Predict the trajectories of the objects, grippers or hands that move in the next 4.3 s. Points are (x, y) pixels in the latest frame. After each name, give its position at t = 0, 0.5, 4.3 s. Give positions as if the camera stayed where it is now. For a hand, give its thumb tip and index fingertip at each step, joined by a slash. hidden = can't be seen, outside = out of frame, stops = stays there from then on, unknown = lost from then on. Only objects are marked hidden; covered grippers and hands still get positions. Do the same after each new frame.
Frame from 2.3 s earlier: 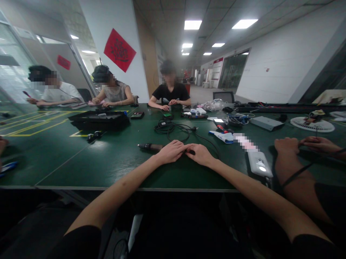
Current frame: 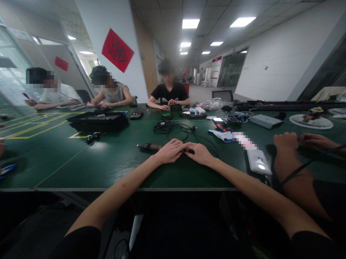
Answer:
left hand: (183, 153)/(191, 142) (184, 152)/(190, 142) (190, 157)/(193, 153)

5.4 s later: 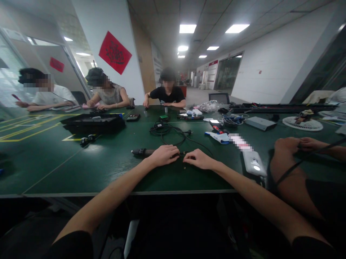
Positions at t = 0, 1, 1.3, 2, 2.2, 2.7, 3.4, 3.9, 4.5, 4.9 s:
left hand: (178, 157)/(179, 155) (180, 157)/(180, 155) (181, 158)/(184, 153) (181, 158)/(187, 154) (181, 158)/(187, 153) (181, 158)/(189, 151) stops

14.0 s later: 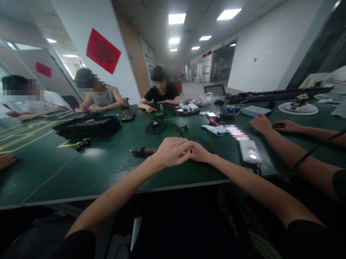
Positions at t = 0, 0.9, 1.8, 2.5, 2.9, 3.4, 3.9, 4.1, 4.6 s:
left hand: (189, 153)/(192, 150) (178, 153)/(185, 143) (179, 152)/(185, 142) (179, 152)/(186, 142) (179, 152)/(186, 144) (178, 148)/(177, 149) stops

